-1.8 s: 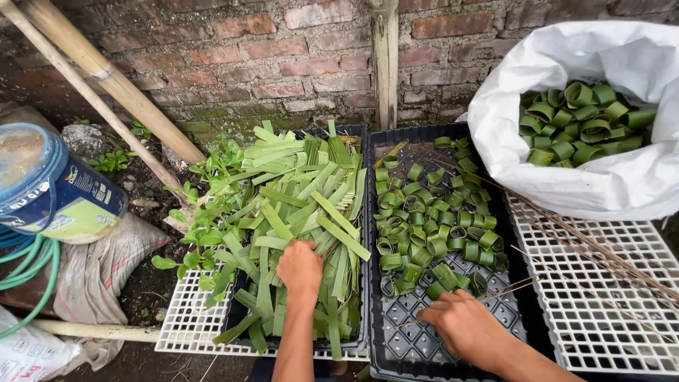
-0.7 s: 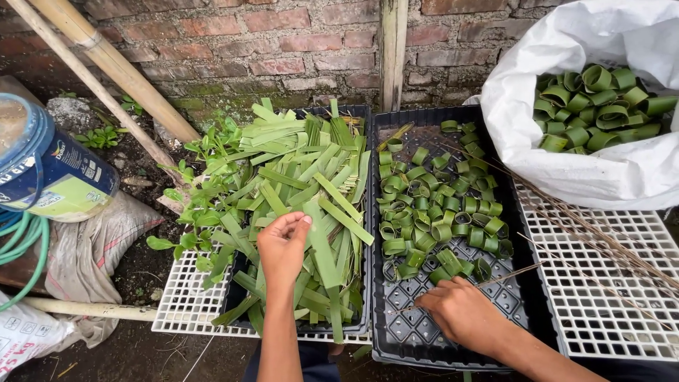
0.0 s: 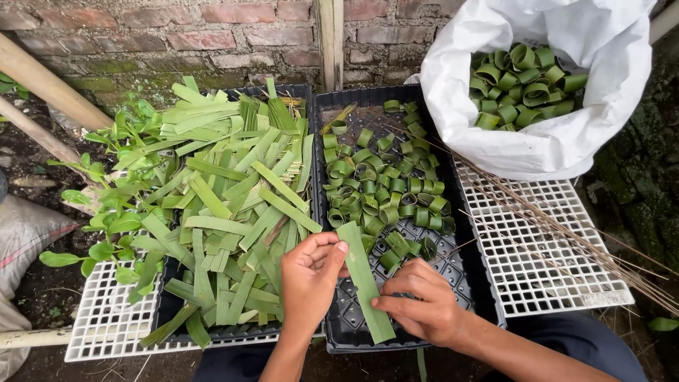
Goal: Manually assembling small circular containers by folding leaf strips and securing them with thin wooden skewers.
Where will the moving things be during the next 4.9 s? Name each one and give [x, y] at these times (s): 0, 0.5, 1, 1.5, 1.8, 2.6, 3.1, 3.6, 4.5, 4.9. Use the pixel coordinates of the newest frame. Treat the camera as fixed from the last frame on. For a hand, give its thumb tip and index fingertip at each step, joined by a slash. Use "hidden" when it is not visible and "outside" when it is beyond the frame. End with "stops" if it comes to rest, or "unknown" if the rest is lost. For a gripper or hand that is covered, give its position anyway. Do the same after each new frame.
green leaf strip: [364, 282] [362, 279] [371, 274] [388, 272] [388, 270] [386, 262] [383, 260] [368, 248] [356, 253] [382, 262]
short thin wooden skewer: hidden hidden hidden hidden hidden hidden hidden hidden [390, 284] [395, 271]
left hand: [345, 246]/[344, 241] [342, 251]/[346, 245] [356, 259]/[364, 252] [370, 277]/[385, 278] [372, 278]/[385, 277] [387, 278]/[386, 284] [384, 273]/[385, 277] [372, 261]/[378, 251] [364, 265]/[372, 256] [387, 276]/[374, 308]
right hand: [379, 305]/[374, 302] [385, 313]/[372, 304] [377, 288]/[384, 294] [389, 276]/[389, 284] [396, 272]/[389, 284] [395, 270]/[392, 283] [393, 275]/[393, 281] [384, 268]/[379, 263] [401, 288]/[389, 283] [402, 277]/[397, 270]

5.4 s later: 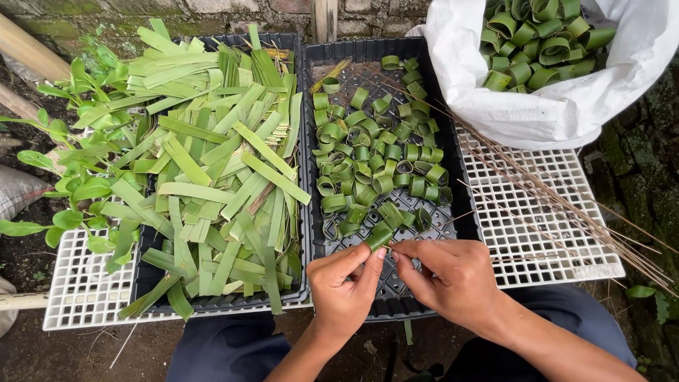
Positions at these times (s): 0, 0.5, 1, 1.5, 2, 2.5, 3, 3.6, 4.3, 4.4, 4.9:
green leaf strip: [379, 237] [387, 249] [381, 236] [384, 240] [388, 241] [394, 240] [390, 239] [394, 240] [392, 257] stops
left hand: [382, 249]/[387, 260] [379, 253]/[385, 259] [382, 249]/[385, 249] [387, 252]/[389, 255] [390, 255]/[390, 249] [387, 253]/[389, 248] [383, 251]/[384, 249] [384, 252]/[387, 249] [385, 261]/[385, 278] [385, 263]/[386, 279] [388, 262]/[392, 272]
right hand: [398, 256]/[396, 250] [401, 260]/[403, 263] [399, 251]/[392, 243] [397, 255]/[394, 244] [395, 257]/[391, 249] [395, 253]/[401, 251] [397, 253]/[397, 248] [396, 253]/[398, 251] [393, 264]/[397, 266] stops

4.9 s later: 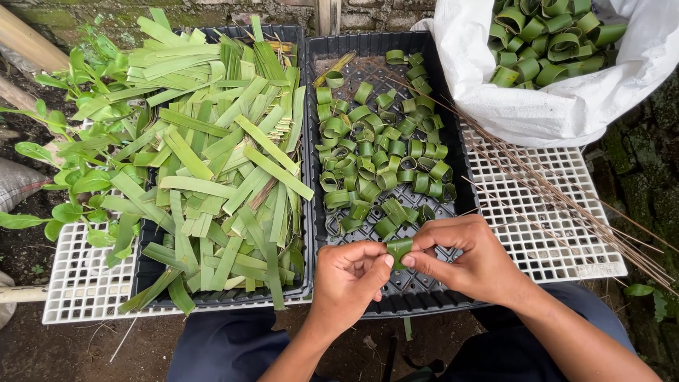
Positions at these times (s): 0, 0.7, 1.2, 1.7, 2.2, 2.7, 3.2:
green leaf strip: [399, 251] [393, 245] [391, 240] [392, 243] [386, 245] [380, 232] [377, 232]
left hand: [392, 259]/[396, 269] [384, 255]/[391, 254] [390, 256]/[386, 254] [391, 253]/[387, 264] [385, 258]/[387, 261] [379, 246]/[384, 241] [380, 244]/[371, 267]
right hand: [400, 262]/[403, 260] [405, 253]/[406, 249] [403, 250]/[406, 246] [402, 250]/[408, 249] [405, 255]/[408, 251] [402, 244]/[402, 242] [410, 237]/[413, 245]

